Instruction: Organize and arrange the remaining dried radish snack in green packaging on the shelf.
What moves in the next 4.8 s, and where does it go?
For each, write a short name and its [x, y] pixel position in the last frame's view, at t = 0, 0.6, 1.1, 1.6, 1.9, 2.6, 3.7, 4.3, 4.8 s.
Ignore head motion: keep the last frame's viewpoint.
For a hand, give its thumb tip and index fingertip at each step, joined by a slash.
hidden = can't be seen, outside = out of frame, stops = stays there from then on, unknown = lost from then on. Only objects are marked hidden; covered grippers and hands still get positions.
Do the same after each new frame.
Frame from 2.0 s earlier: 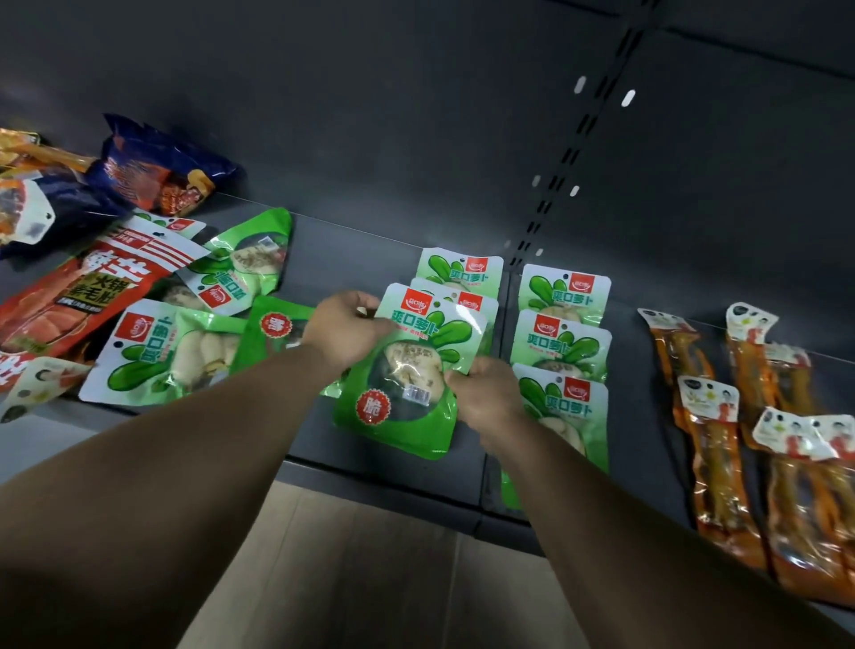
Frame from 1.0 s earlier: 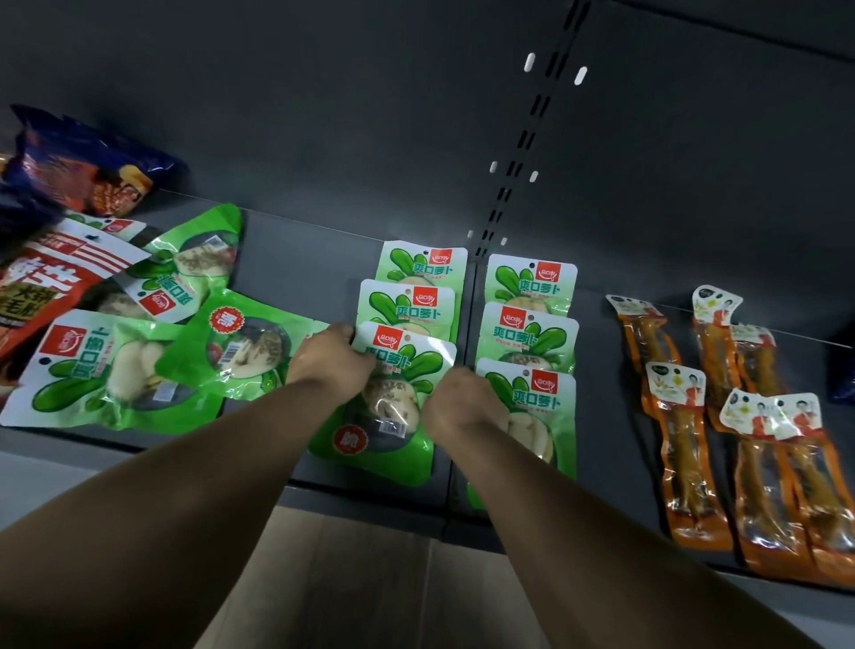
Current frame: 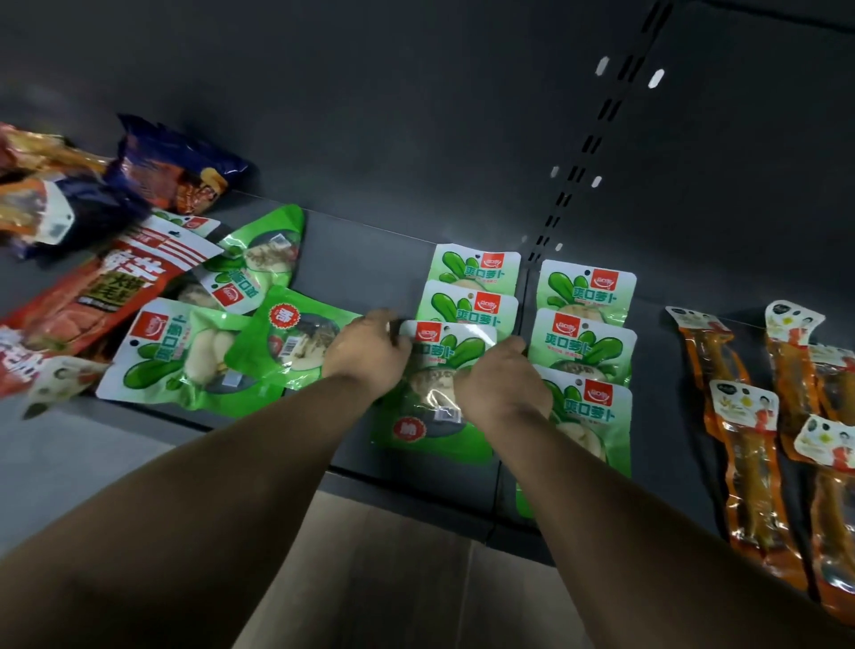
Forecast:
green dried radish packet: [438, 392] [441, 396] [444, 409] [443, 412] [436, 413] [426, 408] stops
green dried radish packet: [299, 343] [299, 343] [299, 343] [299, 343] [299, 343] [326, 347] [395, 245] [324, 257] [362, 283]
left hand: [405, 325]/[394, 307] [426, 358]/[400, 326] [442, 373]/[413, 331] [435, 359]/[416, 352] [369, 318]/[366, 319] [284, 328]/[249, 314] [349, 238]/[338, 232] [274, 269]/[267, 266] [345, 325]/[333, 309]
right hand: [473, 366]/[505, 348] [481, 397]/[487, 400] [478, 407]/[486, 412] [456, 369]/[468, 367] [421, 347]/[435, 346] [345, 334]/[357, 345] [404, 272]/[406, 293] [339, 264]/[344, 270] [383, 278]/[391, 265]

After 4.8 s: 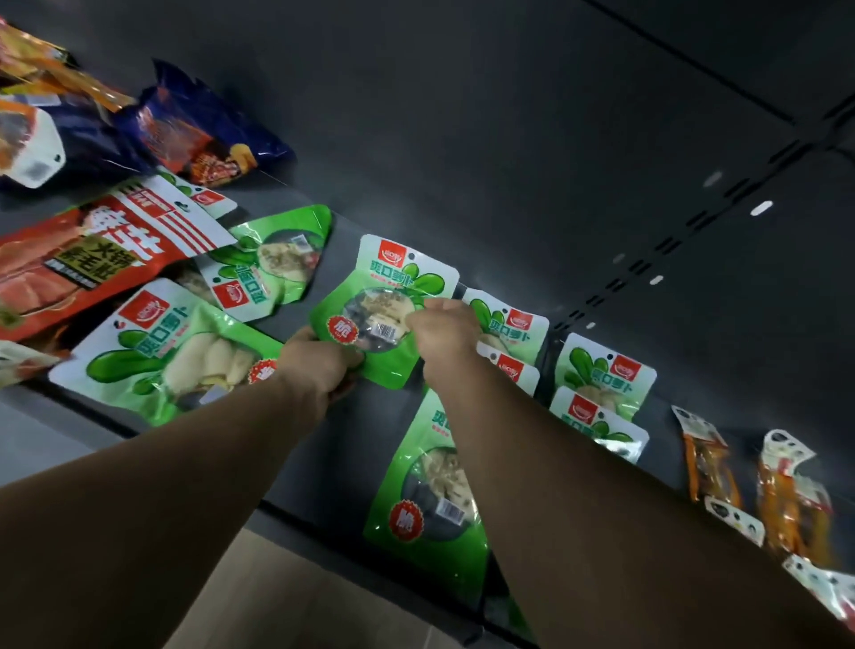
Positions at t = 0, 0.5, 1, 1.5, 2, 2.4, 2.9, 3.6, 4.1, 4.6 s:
green dried radish packet: [383, 310] [384, 292] [383, 287] [382, 295] [384, 299] [381, 300] [376, 301] [383, 300] stops
green dried radish packet: [174, 361] [174, 361] [174, 361] [174, 361] [174, 361] [178, 361] [189, 396] [303, 406] [301, 408] [285, 370]
left hand: [359, 357]/[352, 338] [376, 346]/[375, 328] [347, 333]/[344, 326] [336, 341]/[333, 339] [329, 335]/[326, 319] [284, 351]/[267, 318] [275, 355]/[281, 342] [353, 396]/[398, 361] [365, 399]/[396, 376] [313, 360]/[329, 338]
right hand: [413, 317]/[421, 302] [380, 331]/[401, 290] [377, 340]/[379, 293] [387, 350]/[383, 298] [390, 348]/[390, 296] [365, 343]/[371, 291] [354, 346]/[357, 300] [329, 312]/[335, 346] [325, 321]/[332, 361] [388, 318]/[365, 352]

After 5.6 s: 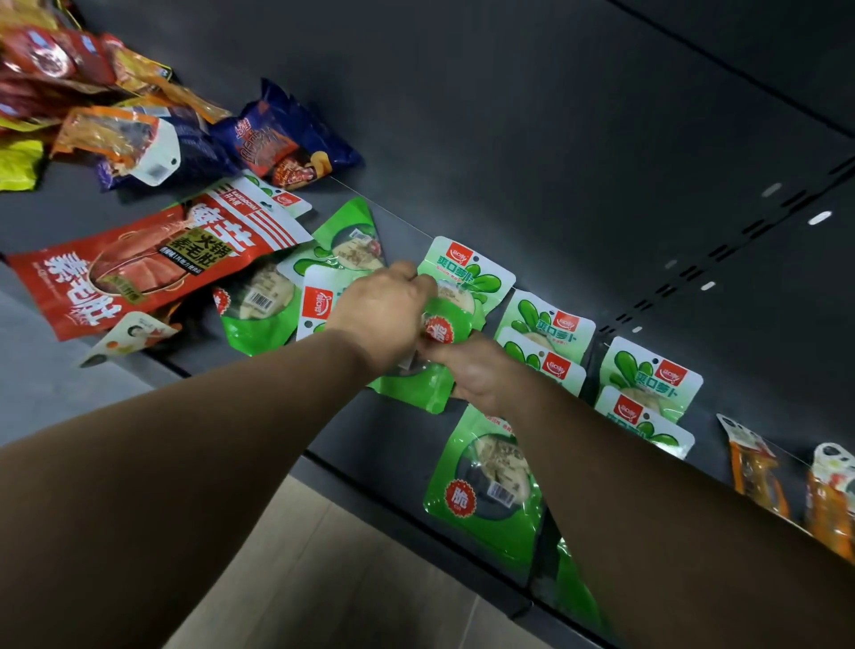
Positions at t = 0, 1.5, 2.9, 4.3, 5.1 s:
green dried radish packet: [385, 337] [402, 318] [423, 355] [419, 355] [436, 317]
green dried radish packet: [342, 246] [342, 246] [342, 246] [333, 242] [316, 310]
left hand: [417, 323]/[426, 278] [372, 322]/[381, 312] [414, 339]/[404, 318] [311, 230]/[319, 240] [234, 243]/[253, 242]
right hand: [407, 343]/[410, 346] [472, 294]/[467, 295] [455, 351]/[469, 344] [437, 309]/[446, 290] [317, 300]/[322, 296]

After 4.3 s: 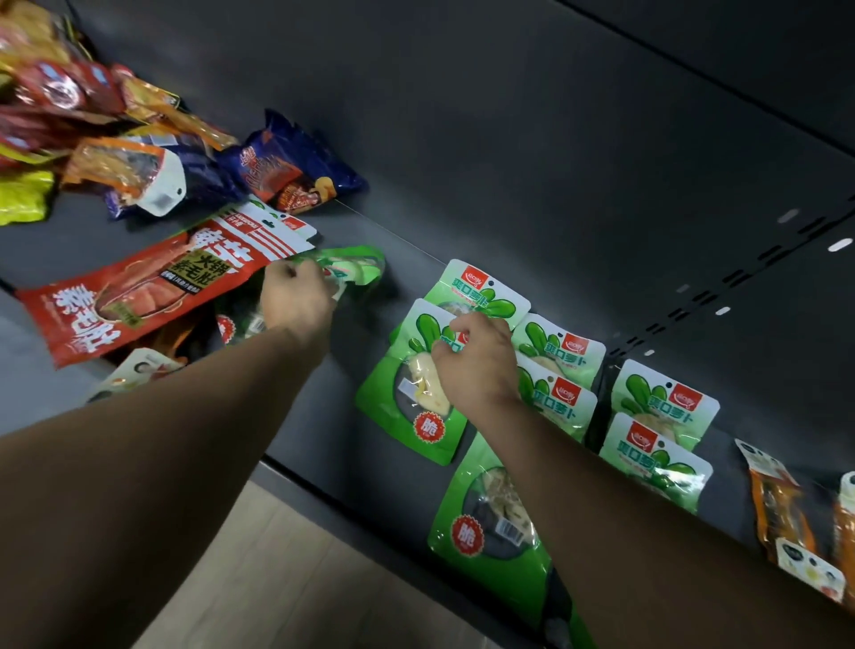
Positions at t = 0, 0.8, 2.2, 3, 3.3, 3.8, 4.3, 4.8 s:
green dried radish packet: [423, 381] [442, 343] stops
green dried radish packet: [334, 273] [316, 348] [402, 415] [385, 429] [380, 429] [355, 409] stops
green dried radish packet: [243, 321] [243, 321] [243, 321] [243, 321] [243, 321] [252, 309] [264, 304] [314, 303]
large red snack packet: [167, 281] [167, 281] [167, 281] [167, 281] [167, 281] [167, 281] [128, 250] [139, 252]
left hand: [313, 259]/[321, 268] [233, 278]/[253, 276] [379, 406]/[355, 410] [379, 412]/[340, 410] [363, 367]/[334, 373] [261, 315]/[259, 318] [243, 282]/[234, 273] [285, 320]/[288, 313]
right hand: [441, 336]/[450, 316] [318, 333]/[323, 328] [435, 406]/[450, 415] [442, 440]/[447, 453] [424, 398]/[453, 392] [279, 342]/[296, 353] [296, 324]/[297, 334] [362, 324]/[382, 334]

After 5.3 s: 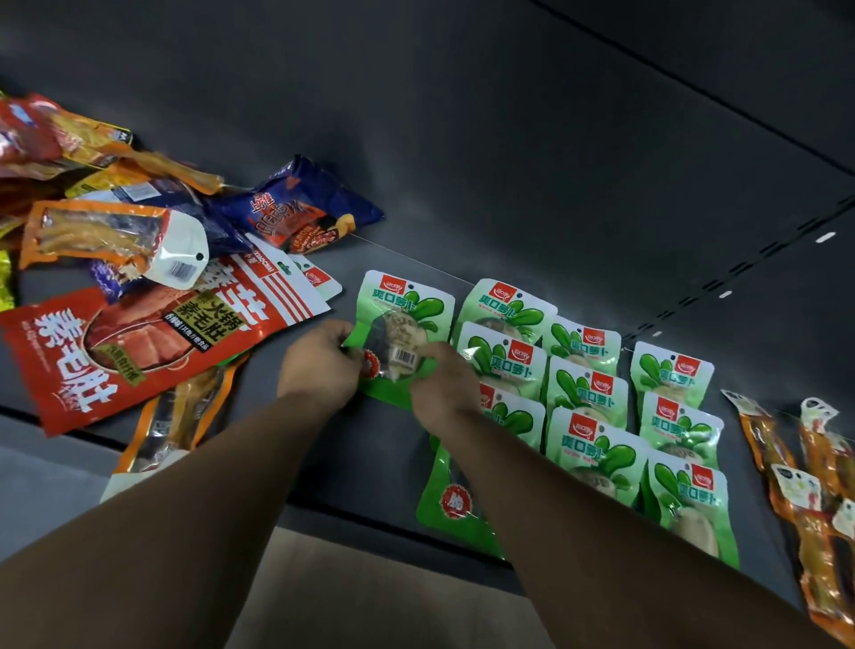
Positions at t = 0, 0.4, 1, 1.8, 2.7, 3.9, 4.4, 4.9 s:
green dried radish packet: [397, 337] [405, 312] [414, 305] [413, 309] [409, 307] [407, 306] [411, 306] [416, 310]
left hand: [357, 346]/[365, 341] [371, 332]/[372, 316] [385, 337]/[378, 302] [398, 362]/[386, 312] [356, 391]/[348, 349] [354, 398]/[351, 358] [355, 391]/[344, 360] [274, 395]/[261, 370]
right hand: [426, 382]/[420, 343] [415, 368]/[431, 344] [407, 357]/[433, 334] [405, 363]/[428, 333] [400, 370]/[421, 344] [389, 382]/[402, 338] [367, 366]/[391, 318] [274, 365]/[274, 353]

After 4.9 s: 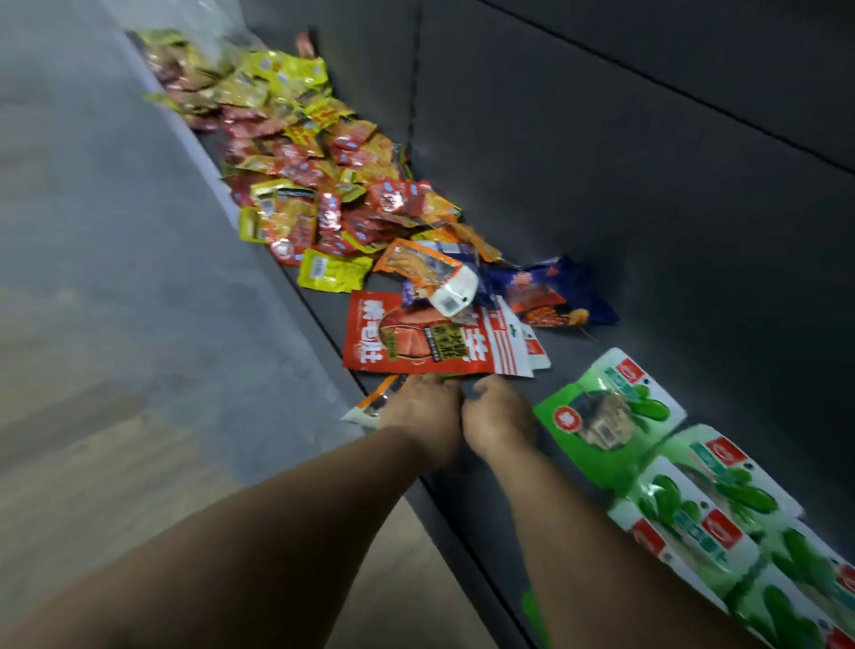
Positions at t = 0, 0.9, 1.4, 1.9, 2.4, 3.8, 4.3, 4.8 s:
large red snack packet: [434, 335] [426, 335] [413, 324] [406, 321] [388, 311] stops
narrow orange snack packet: [378, 399] [378, 399] [378, 399] [378, 399] [392, 386] [446, 371] [426, 356] [489, 418]
left hand: [459, 413]/[458, 391] [443, 382]/[446, 352] [431, 375]/[435, 333] [434, 370]/[432, 327] [377, 341]/[390, 306] [473, 334]/[467, 359] [454, 313]/[449, 319] [491, 382]/[505, 399]
right hand: [470, 392]/[473, 385] [488, 389]/[503, 390] [468, 372]/[485, 378] [442, 386]/[433, 401] [404, 378]/[409, 388] [447, 364]/[456, 360] [423, 408]/[427, 403] [499, 440]/[489, 438]

